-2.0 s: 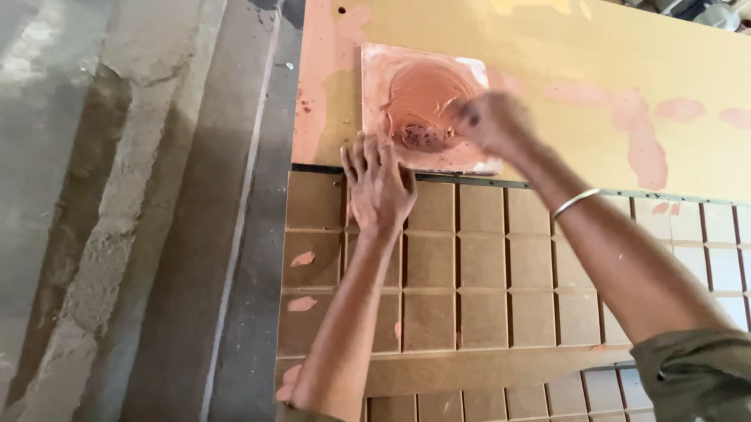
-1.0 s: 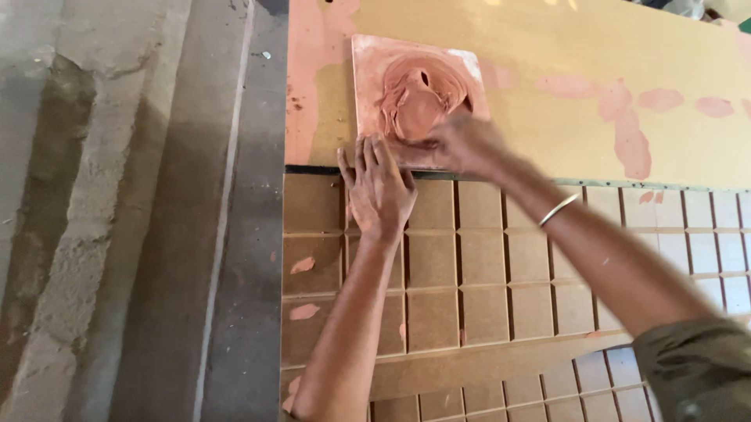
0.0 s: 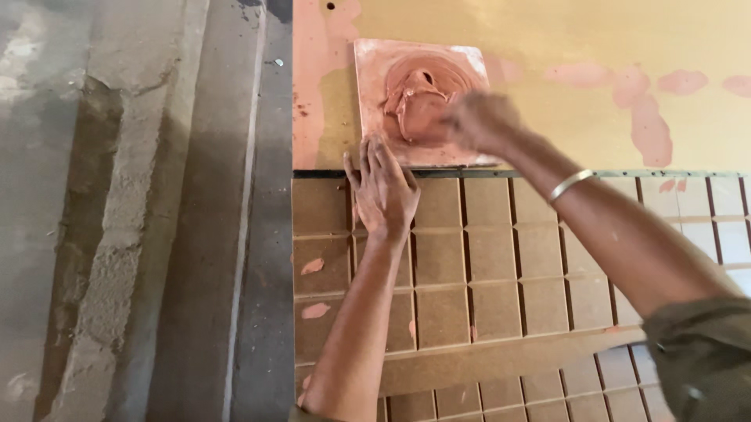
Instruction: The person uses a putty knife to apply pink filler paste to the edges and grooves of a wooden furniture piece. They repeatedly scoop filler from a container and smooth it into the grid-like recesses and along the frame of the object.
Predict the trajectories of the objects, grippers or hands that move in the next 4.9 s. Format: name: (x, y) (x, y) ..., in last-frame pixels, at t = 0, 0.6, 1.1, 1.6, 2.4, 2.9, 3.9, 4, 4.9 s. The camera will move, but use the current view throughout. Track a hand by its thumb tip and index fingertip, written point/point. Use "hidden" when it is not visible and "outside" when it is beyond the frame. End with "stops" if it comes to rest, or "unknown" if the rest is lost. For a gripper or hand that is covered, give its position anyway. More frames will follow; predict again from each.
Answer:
metal putty knife: (449, 121) (419, 124) (435, 122) (421, 119) (631, 254) outside (736, 353) (747, 337) outside
grid-grooved wooden door panel: (718, 234) (718, 234) (718, 234) (718, 234) (718, 234) (718, 234) (718, 234) (718, 234) (728, 191)
left hand: (396, 164)/(376, 133) (396, 172)/(370, 146) (395, 168)/(372, 143) (395, 164)/(369, 137) (600, 320)/(604, 326) outside (722, 360)/(723, 348) (733, 345)/(733, 330) outside
right hand: (454, 133)/(440, 129) (429, 126)/(426, 124) (442, 132)/(428, 130) (435, 136)/(425, 125) (650, 277)/(645, 256) outside outside outside (683, 256)/(670, 241)

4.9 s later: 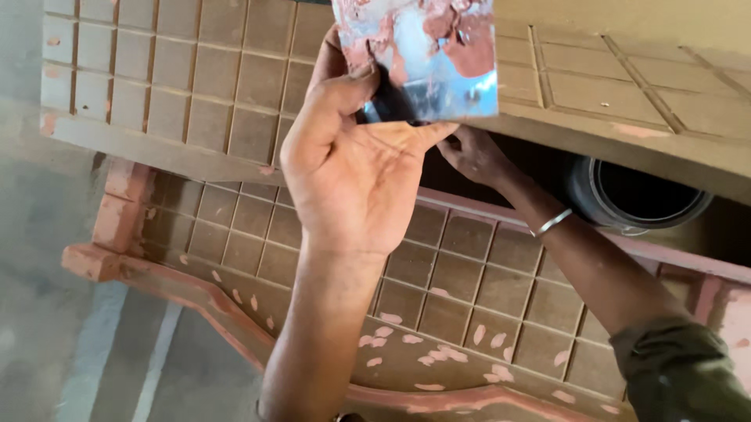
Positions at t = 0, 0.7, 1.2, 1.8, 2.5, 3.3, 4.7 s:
metal putty knife: (417, 53) (449, 77) (468, 67) (467, 62) (481, 57) (465, 67) (452, 180)
grid-grooved wooden door panel: (610, 84) (616, 102) (636, 102) (639, 107) (603, 140) (567, 104) (659, 133)
left hand: (361, 96)/(373, 41) (361, 87)/(362, 48) (369, 86)/(369, 53) (368, 80)/(365, 56) (389, 81)/(383, 71) (387, 87)/(385, 89) (425, 199)/(429, 189)
right hand: (440, 140)/(435, 119) (418, 93)/(416, 74) (411, 86)/(411, 67) (407, 95)/(409, 74) (438, 68)/(443, 47) (479, 79)/(453, 82) (524, 326)/(487, 307)

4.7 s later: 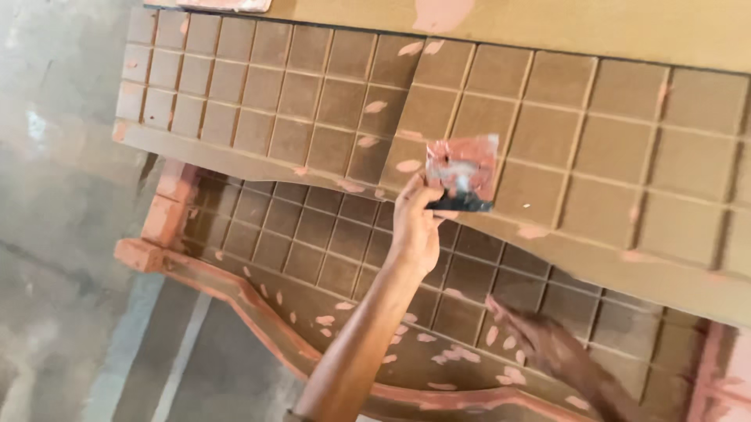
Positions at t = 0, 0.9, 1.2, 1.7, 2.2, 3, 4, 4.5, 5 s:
metal putty knife: (461, 173) (407, 370) (401, 405) (456, 346) (438, 197) (404, 180) (379, 192) (414, 193) (430, 197)
grid-grooved wooden door panel: (581, 158) (581, 158) (581, 158) (581, 158) (581, 158) (519, 97) (476, 105) (485, 103) (481, 102)
left hand: (437, 190)/(441, 181) (385, 359)/(414, 334) (378, 391)/(408, 371) (427, 332)/(446, 322) (426, 217)/(427, 209) (386, 192)/(403, 187) (367, 201)/(382, 207) (398, 209)/(409, 206) (409, 208)/(429, 204)
right hand: (531, 321)/(496, 302) (519, 388)/(443, 347) outside/(420, 420) outside/(464, 400) (483, 207)/(475, 173) (443, 40)/(425, 42) (457, 37)/(429, 61) (452, 29)/(417, 45) (432, 82)/(408, 96)

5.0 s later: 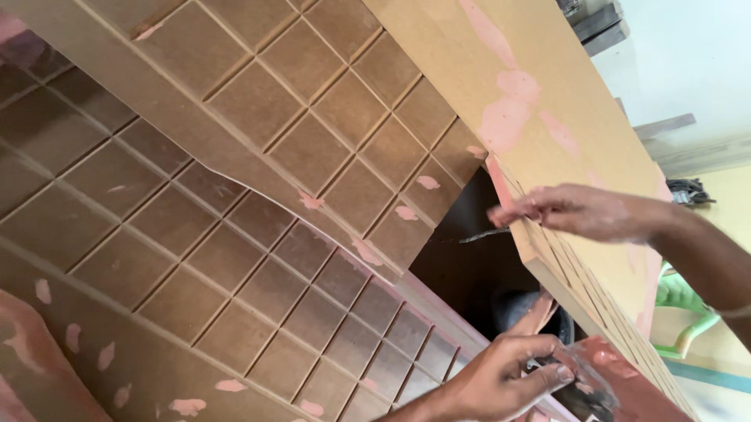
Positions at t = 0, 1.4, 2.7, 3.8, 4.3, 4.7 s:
metal putty knife: (604, 381) (607, 387) (571, 390) outside outside outside
grid-grooved wooden door panel: (581, 275) (573, 273) (558, 286) (536, 325) stops
left hand: (566, 376)/(569, 372) (557, 382)/(567, 385) (522, 385)/(528, 388) outside outside outside
right hand: (539, 227)/(498, 215) (534, 244)/(486, 220) (543, 308)/(503, 276) outside outside outside

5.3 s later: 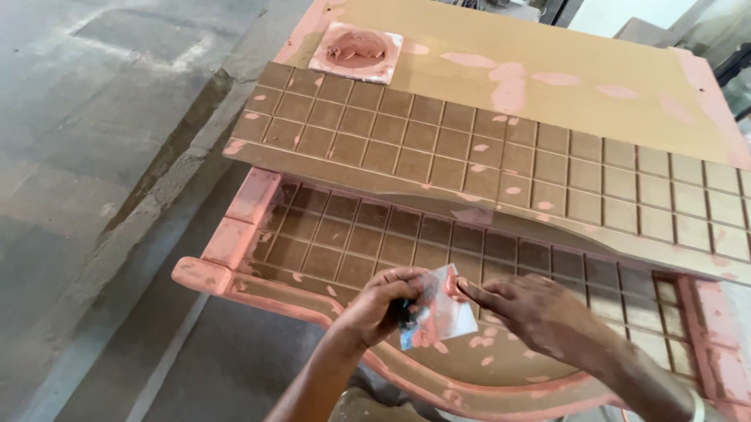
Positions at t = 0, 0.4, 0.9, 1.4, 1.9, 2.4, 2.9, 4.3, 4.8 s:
metal putty knife: (437, 307) (383, 234) (342, 127) (367, 50) (400, 57) (565, 132) hidden hidden (614, 140)
grid-grooved wooden door panel: (634, 197) (634, 197) (634, 197) (634, 197) (634, 197) (634, 197) (607, 172) (602, 138) (623, 170)
left hand: (416, 290)/(433, 277) (365, 217)/(380, 209) (326, 123)/(338, 116) (325, 121)/(333, 115) (393, 175)/(404, 177) (508, 233)/(506, 231) (556, 182)/(559, 171) (598, 151)/(597, 133) (563, 200)/(556, 183)
right hand: (490, 315)/(455, 276) (396, 252)/(399, 203) (353, 154)/(361, 133) (368, 60)/(371, 54) (406, 61)/(404, 63) (572, 133)/(571, 127) (549, 104)/(536, 106) (548, 113)/(554, 112) (617, 144)/(616, 150)

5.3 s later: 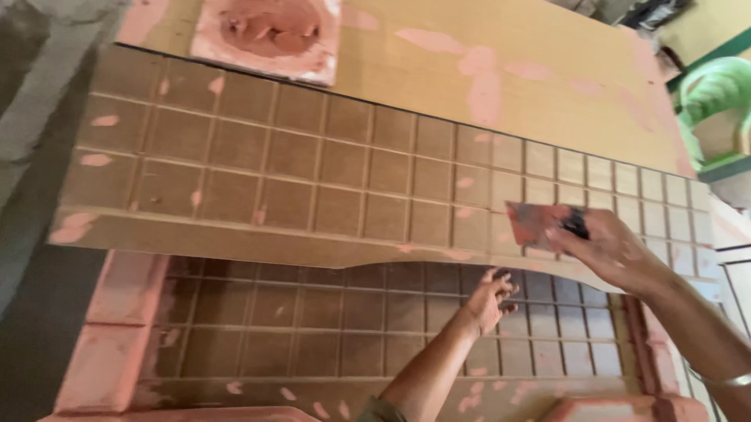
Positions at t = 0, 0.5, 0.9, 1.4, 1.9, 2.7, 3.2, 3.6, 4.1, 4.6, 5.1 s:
metal putty knife: (546, 225) (259, 23) (255, 37) (441, 110) (559, 211) (510, 196) (524, 196) (538, 167) (542, 165) (540, 167) (562, 193)
grid-grooved wooden door panel: (287, 170) (287, 170) (287, 170) (293, 186) (326, 165) (353, 133) (355, 130) (359, 125) stops
left hand: (507, 285)/(500, 269) (356, 314)/(365, 296) (328, 288)/(340, 259) (390, 271)/(419, 239) (417, 213)/(455, 194) (443, 174)/(467, 149) (445, 171)/(470, 148) (439, 171)/(467, 146) stops
right hand: (550, 232)/(548, 231) (263, 38)/(254, 34) (265, 44)/(266, 44) (439, 115)/(430, 105) (561, 218)/(561, 206) (497, 237)/(504, 198) (523, 211)/(519, 206) (526, 180)/(534, 167) (547, 161)/(532, 156) (534, 183)/(535, 164) (559, 202)/(554, 180)

